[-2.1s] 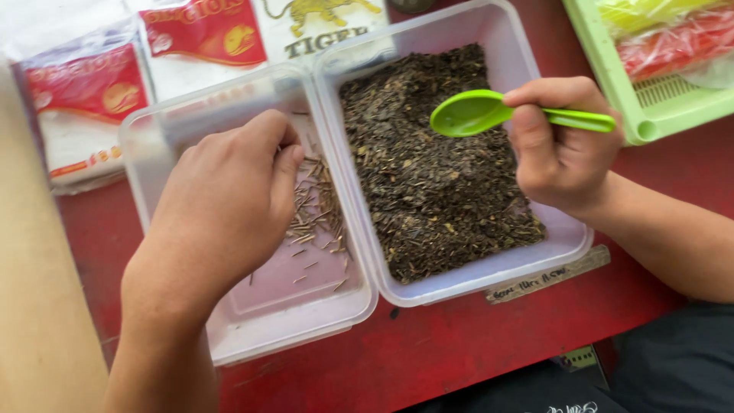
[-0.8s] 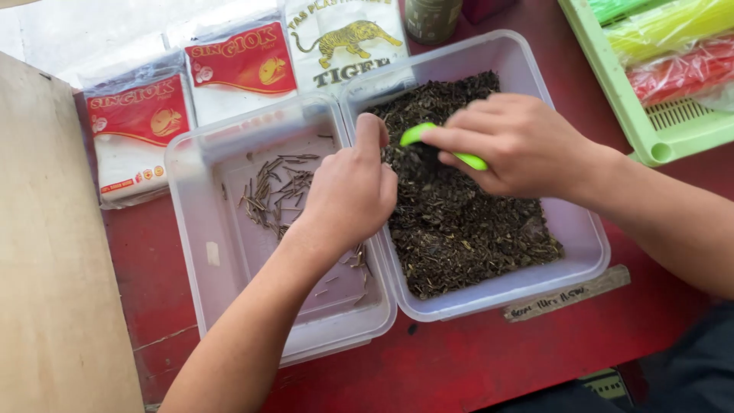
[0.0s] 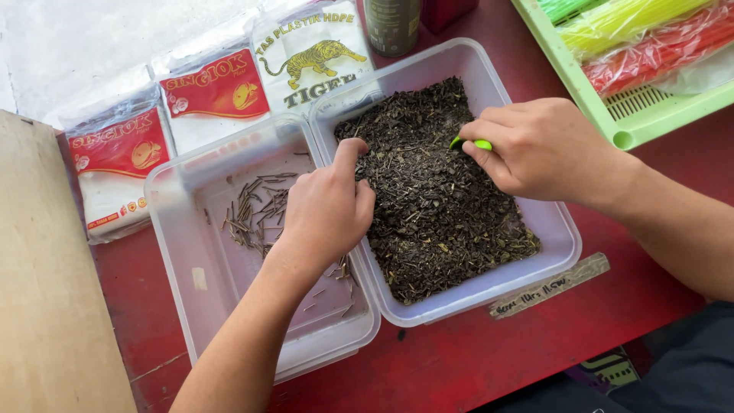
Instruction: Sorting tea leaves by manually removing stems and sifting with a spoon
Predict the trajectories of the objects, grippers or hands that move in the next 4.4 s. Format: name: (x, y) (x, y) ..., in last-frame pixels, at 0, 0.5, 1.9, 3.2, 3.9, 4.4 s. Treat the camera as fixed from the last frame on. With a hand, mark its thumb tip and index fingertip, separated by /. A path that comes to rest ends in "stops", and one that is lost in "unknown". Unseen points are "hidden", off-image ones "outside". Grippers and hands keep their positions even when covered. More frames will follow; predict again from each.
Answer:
green plastic spoon: (466, 143) (442, 146) (443, 130) (438, 169) (408, 161) (419, 173)
left hand: (358, 185)/(360, 151) (362, 174)/(364, 154) (364, 190)/(365, 183) (384, 203)/(366, 186) (352, 176)/(360, 167) (360, 187)/(365, 181)
right hand: (467, 149)/(466, 137) (450, 150)/(440, 144) (447, 114)/(441, 119) (452, 165)/(442, 164) (437, 177)/(415, 156) (435, 174)/(414, 161)

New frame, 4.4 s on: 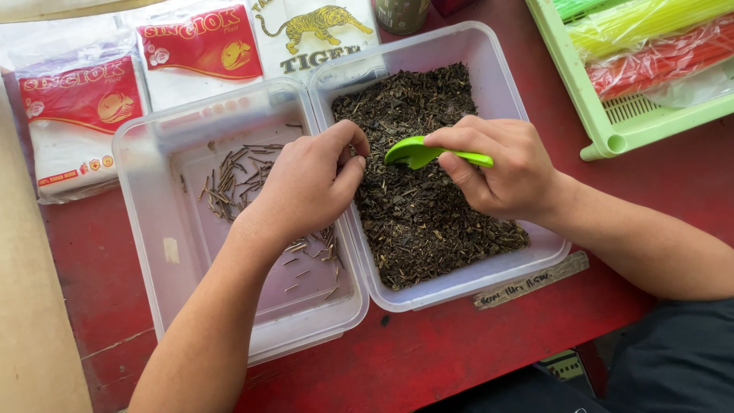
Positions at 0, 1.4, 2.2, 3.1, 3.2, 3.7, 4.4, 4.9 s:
green plastic spoon: (427, 151) (437, 150) (437, 130) (447, 124) (447, 128) (449, 125) (465, 99) (459, 98)
left hand: (359, 163)/(365, 157) (395, 184)/(373, 176) (374, 173)/(373, 173) (366, 166)/(370, 168) (366, 166)/(370, 169) (365, 167)/(367, 170) stops
right hand: (444, 154)/(421, 139) (462, 134)/(444, 140) (459, 125)/(441, 115) (466, 107)/(451, 108) (467, 107)/(450, 113) (472, 104)/(452, 109) (502, 105)/(484, 98) (493, 104)/(474, 95)

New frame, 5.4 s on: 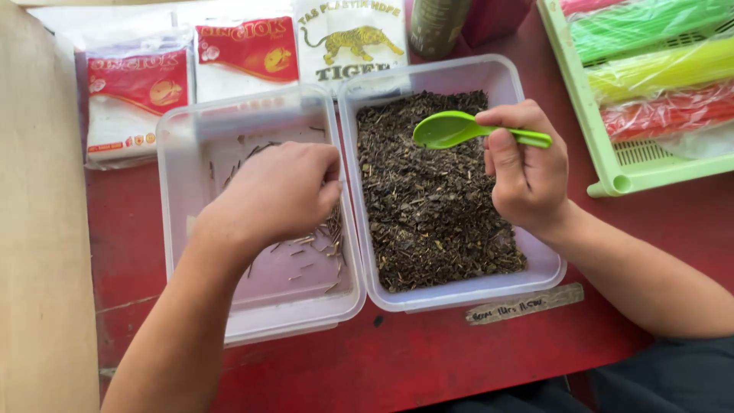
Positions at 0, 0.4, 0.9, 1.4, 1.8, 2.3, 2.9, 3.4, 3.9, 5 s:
green plastic spoon: (469, 127) (478, 117) (460, 117) (466, 111) (460, 124) (460, 131) (444, 168) (451, 170) (443, 176) (448, 162)
left hand: (335, 183)/(322, 196) (332, 178)/(315, 190) (345, 163)/(347, 146) (358, 186)/(359, 179) (361, 186)/(366, 178) (363, 179)/(368, 172) (387, 166)/(372, 168) (389, 179)/(370, 171) (394, 187)/(367, 176) (398, 176)/(371, 172)
right hand: (507, 129)/(481, 119) (509, 118)/(490, 114) (483, 106)/(467, 107) (480, 100)/(479, 97) (472, 107)/(464, 108) (479, 108)/(465, 115) (461, 161)/(447, 161) (468, 178)/(456, 168) (457, 159)/(447, 165) (468, 133)/(455, 145)

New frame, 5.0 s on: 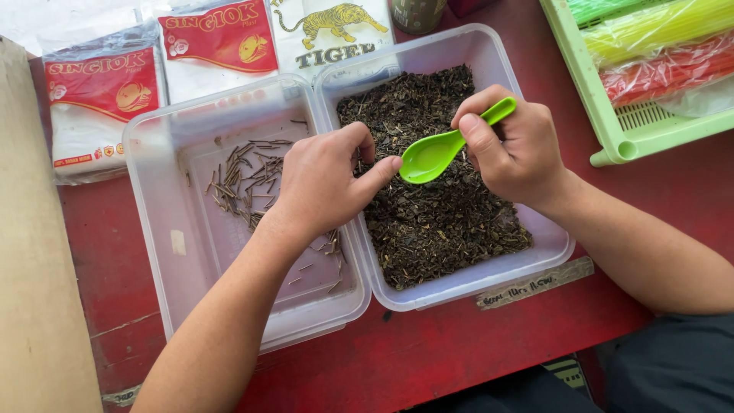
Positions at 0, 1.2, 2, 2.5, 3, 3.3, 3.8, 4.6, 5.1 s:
green plastic spoon: (448, 145) (450, 139) (446, 135) (453, 128) (462, 118) (460, 119) (461, 110) (456, 112) (455, 121)
left hand: (397, 164)/(367, 162) (407, 170)/(369, 163) (382, 165)/(380, 167) (374, 157)/(377, 158) (364, 168)/(370, 172) (366, 153)/(369, 166) (369, 145)/(350, 167) (336, 153)/(316, 180) (314, 194)/(307, 202)
right hand: (468, 111)/(454, 126) (470, 110)/(457, 120) (468, 112)/(455, 119) (479, 108)/(466, 111) (492, 103)/(478, 106) (485, 105)/(473, 107) (488, 101)/(468, 91) (485, 105)/(465, 104) (480, 109)/(460, 108)

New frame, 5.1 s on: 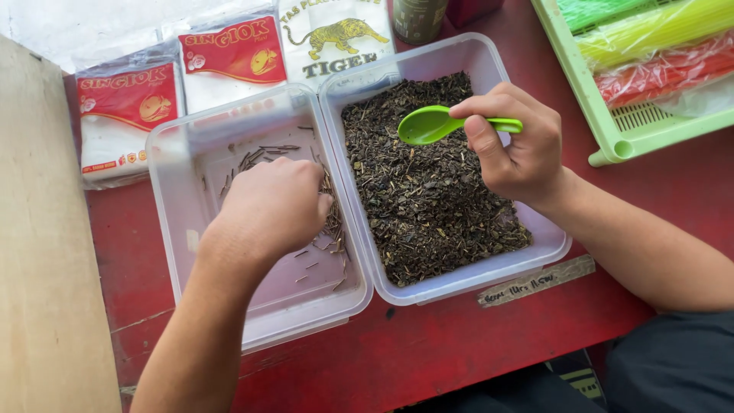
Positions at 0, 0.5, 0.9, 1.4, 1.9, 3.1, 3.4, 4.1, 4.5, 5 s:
green plastic spoon: (448, 122) (473, 90) (459, 140) (447, 162) (444, 162) (448, 142) (451, 139) (464, 119) (448, 139) (445, 144)
left hand: (318, 194)/(313, 202) (366, 152)/(355, 159) (372, 152)/(356, 160) (382, 162)/(356, 166) (386, 180)/(359, 171) (412, 179)/(385, 184) (400, 169)/(389, 182) (388, 172)/(385, 173) stops
right hand: (471, 110)/(454, 110) (502, 84)/(481, 82) (473, 127)/(460, 130) (455, 139)/(447, 150) (451, 124)/(443, 139) (465, 112)/(455, 124) (469, 110)/(459, 119) (489, 103)/(475, 109) (464, 130)/(452, 128) (463, 148)/(448, 141)

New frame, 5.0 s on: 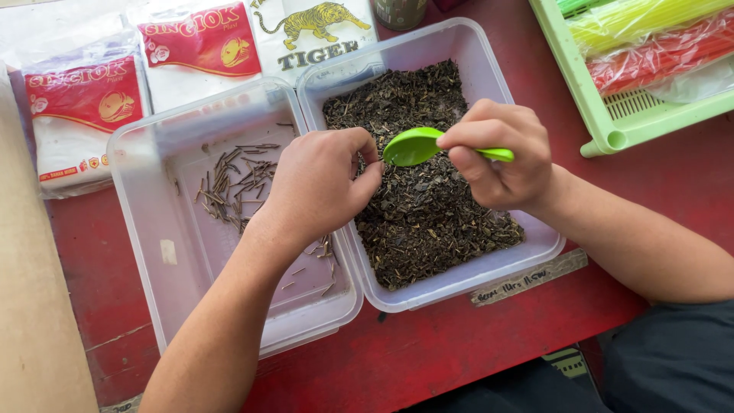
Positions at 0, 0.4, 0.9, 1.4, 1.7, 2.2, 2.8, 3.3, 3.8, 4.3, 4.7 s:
green plastic spoon: (434, 145) (438, 136) (427, 142) (424, 141) (426, 138) (432, 131) (435, 129) (421, 89) (408, 107) (430, 135) (475, 101)
left hand: (375, 167)/(369, 169) (375, 167)/(371, 169) (377, 165)/(373, 167) (372, 163)/(368, 164) (367, 147)/(359, 162) (303, 180)/(295, 199) (284, 218)/(287, 219) (334, 148)/(329, 134) (330, 145)/(325, 124) (331, 145)/(327, 128) (327, 152)/(324, 132)
right hand: (453, 149)/(436, 141) (461, 145)/(443, 133) (451, 157)/(431, 147) (443, 148)/(430, 143) (444, 142)/(429, 137) (458, 126)/(439, 123) (458, 120)/(443, 119) (444, 94)/(427, 79) (428, 115)/(412, 103) (450, 139)/(433, 132) (476, 79)/(486, 85)

